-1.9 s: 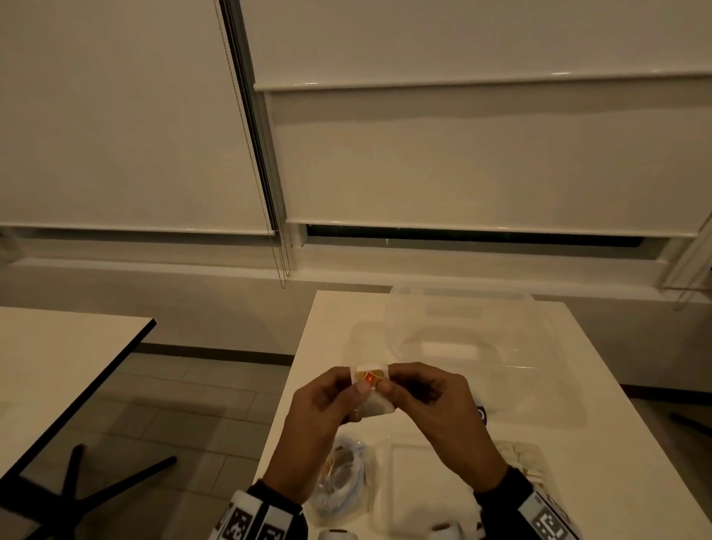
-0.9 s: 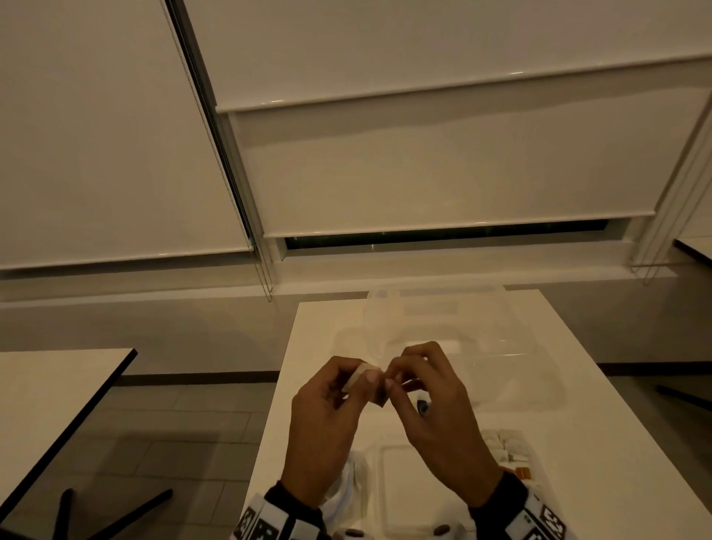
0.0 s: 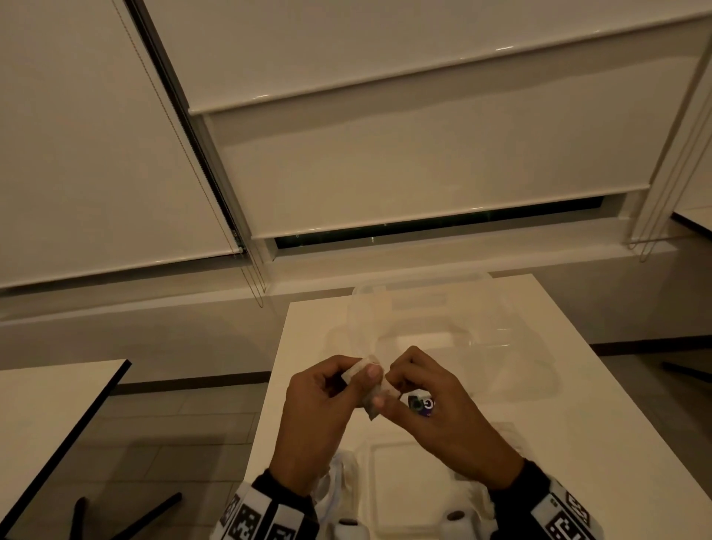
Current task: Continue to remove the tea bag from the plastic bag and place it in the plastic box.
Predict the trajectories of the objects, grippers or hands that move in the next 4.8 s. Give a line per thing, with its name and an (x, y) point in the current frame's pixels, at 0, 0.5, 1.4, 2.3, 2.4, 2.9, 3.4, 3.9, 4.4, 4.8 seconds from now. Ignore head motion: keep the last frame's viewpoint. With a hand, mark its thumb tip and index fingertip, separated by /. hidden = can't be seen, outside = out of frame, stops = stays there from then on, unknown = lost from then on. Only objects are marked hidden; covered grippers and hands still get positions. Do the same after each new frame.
white tea bag with orange tag: (370, 385) (413, 371) (461, 451) (466, 467) stops
left hand: (371, 369)/(378, 372) (414, 361)/(418, 357) (451, 464)/(449, 459) (458, 482)/(453, 472) (456, 483)/(451, 470) (466, 479)/(448, 465) (467, 485)/(447, 461) (320, 477)/(326, 478) (333, 471)/(335, 462) (328, 463)/(325, 467)
right hand: (373, 395)/(380, 403) (431, 372)/(428, 382) (470, 438)/(467, 435) (477, 449)/(471, 451) (476, 449)/(471, 451) (472, 448)/(468, 444) (523, 385)/(523, 378) (381, 479)/(372, 463) (343, 487)/(327, 469) (337, 468)/(328, 457)

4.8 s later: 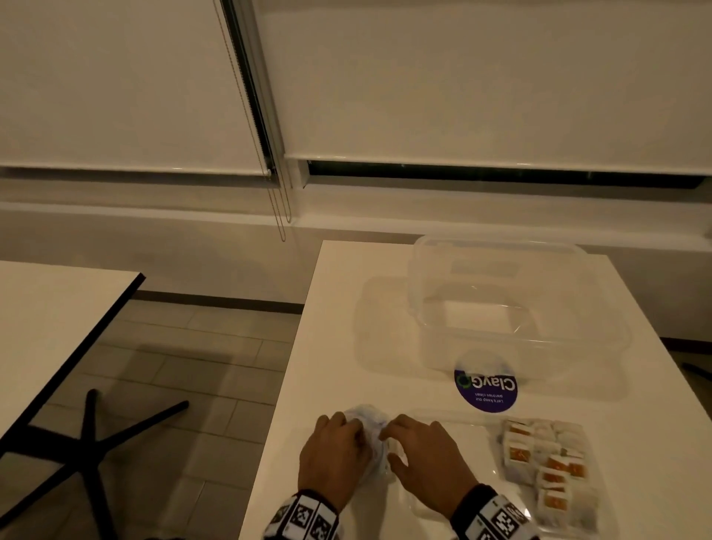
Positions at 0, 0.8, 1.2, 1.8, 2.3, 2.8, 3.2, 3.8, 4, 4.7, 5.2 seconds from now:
white tea bag with orange tag: hidden (363, 419) (379, 396) (393, 415) (404, 378) (416, 389) (424, 391) (429, 381) (433, 377) (523, 379) (568, 410)
left hand: (370, 435)/(365, 437) (370, 421)/(367, 416) (373, 405)/(365, 385) (382, 392)/(382, 371) (377, 370)/(374, 358) (400, 370)/(399, 360) (404, 369)/(403, 362) (418, 355)/(422, 355) (421, 350)/(424, 346) (508, 350)/(505, 343) (550, 420)/(543, 415)
right hand: (384, 447)/(372, 431) (363, 421)/(359, 408) (381, 390)/(378, 365) (401, 379)/(387, 351) (408, 390)/(425, 363) (416, 384)/(425, 376) (427, 376)/(432, 382) (429, 374)/(444, 382) (441, 364)/(440, 367) (522, 362)/(527, 347) (572, 397)/(575, 392)

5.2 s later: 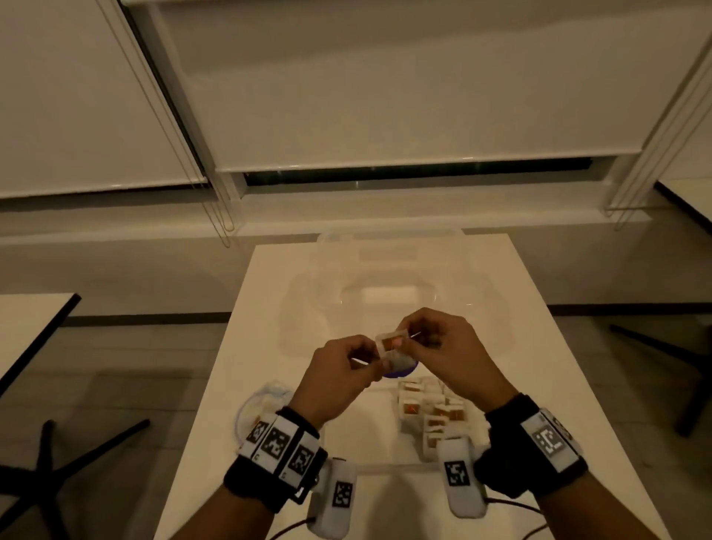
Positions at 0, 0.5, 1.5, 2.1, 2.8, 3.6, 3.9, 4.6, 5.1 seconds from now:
white tea bag with orange tag: (393, 351) (410, 416) (413, 423) (414, 416) stops
white tea bag with orange tag: hidden hidden hidden hidden hidden (220, 375) (192, 350) (208, 335) (220, 334)
left hand: (389, 363)/(385, 360) (398, 426)/(396, 419) (412, 440)/(403, 433) (398, 438)/(388, 419) (282, 423)/(284, 419) (218, 365)/(230, 364) (187, 347)/(197, 334) (201, 331)/(209, 322) (218, 323)/(225, 318)
right hand: (398, 341)/(398, 337) (416, 402)/(416, 402) (421, 404)/(420, 405) (410, 400)/(414, 387) (285, 420)/(285, 416) (234, 363)/(228, 353) (203, 353)/(211, 348) (225, 339)/(231, 332) (240, 332)/(241, 335)

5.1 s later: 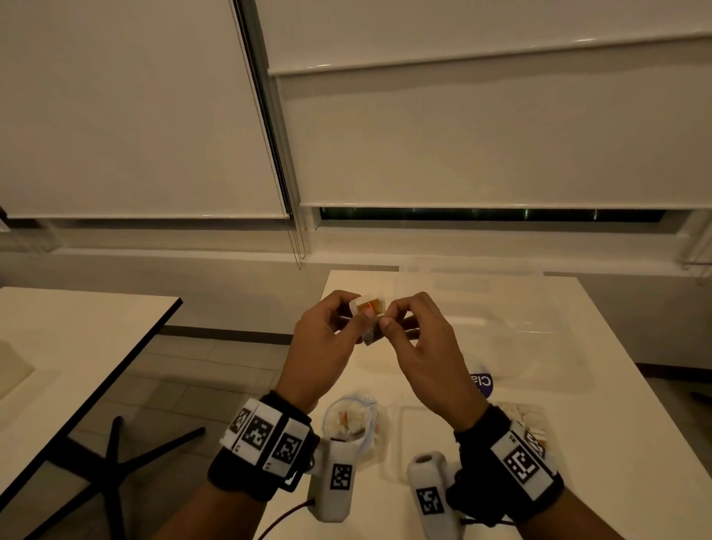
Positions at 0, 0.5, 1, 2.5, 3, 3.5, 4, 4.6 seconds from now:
white tea bag with orange tag: (369, 317) (380, 314) (397, 310) (480, 326) (494, 422) (492, 455) (492, 450) hidden
left hand: (370, 308)/(371, 306) (378, 303)/(380, 300) (388, 296)/(393, 296) (476, 310)/(475, 311) (483, 423)/(484, 423) (478, 457)/(482, 458) (473, 442)/(462, 430) (373, 416)/(372, 426)
right hand: (385, 317)/(386, 320) (391, 316)/(400, 308) (408, 313)/(410, 309) (491, 316)/(488, 308) (493, 410)/(496, 414) (501, 434)/(500, 441) (498, 428)/(496, 434) (444, 410)/(434, 397)

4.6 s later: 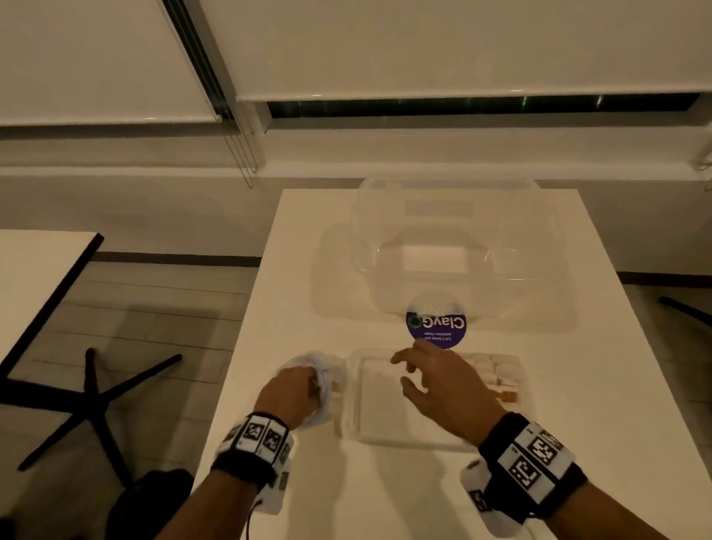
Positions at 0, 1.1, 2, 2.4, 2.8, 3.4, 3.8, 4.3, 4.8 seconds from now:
white tea bag with orange tag: hidden (256, 335) (255, 347) (273, 349) (276, 338) (289, 333) (324, 324) (396, 306) (484, 327)
left hand: (322, 379)/(322, 387) (262, 335)/(262, 317) (254, 309)/(262, 302) (267, 301)/(286, 299) (278, 302)/(293, 285) (287, 284)/(299, 273) (321, 285)/(314, 264) (380, 272)/(377, 257) (478, 312)/(476, 284)
right hand: (400, 380)/(390, 362) (277, 320)/(271, 303) (291, 329)/(288, 309) (320, 329)/(306, 327) (308, 324)/(303, 320) (321, 315)/(317, 294) (336, 313)/(335, 293) (406, 300)/(407, 293) (484, 322)/(486, 298)

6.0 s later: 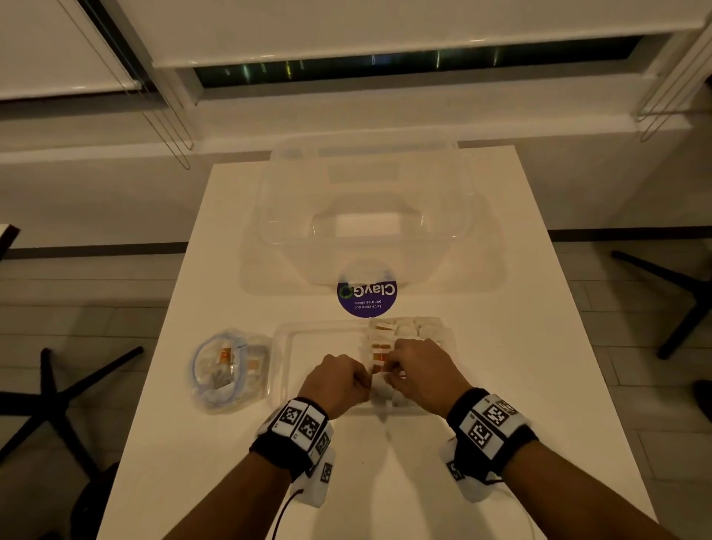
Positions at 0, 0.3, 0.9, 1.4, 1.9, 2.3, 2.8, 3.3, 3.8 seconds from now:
white tea bag with orange tag: (380, 382) (379, 383) (378, 382) (371, 381) (364, 380) (364, 380) (364, 380) hidden hidden
white tea bag with orange tag: hidden hidden hidden hidden hidden hidden (221, 361) (200, 362) (137, 298)
left hand: (368, 393)/(370, 388) (357, 383)/(361, 377) (353, 376)/(356, 367) (208, 361)/(218, 359) (240, 366)/(238, 370) (249, 369)/(246, 368) (231, 371)/(215, 367) (196, 363)/(197, 352) (139, 305)/(145, 280)
right hand: (382, 370)/(382, 368) (384, 368)/(378, 365) (376, 371)/(372, 360) (245, 369)/(235, 346) (235, 363)/(228, 350) (240, 363)/(235, 352) (241, 361)/(236, 344) (216, 357)/(211, 333) (151, 271)/(145, 274)

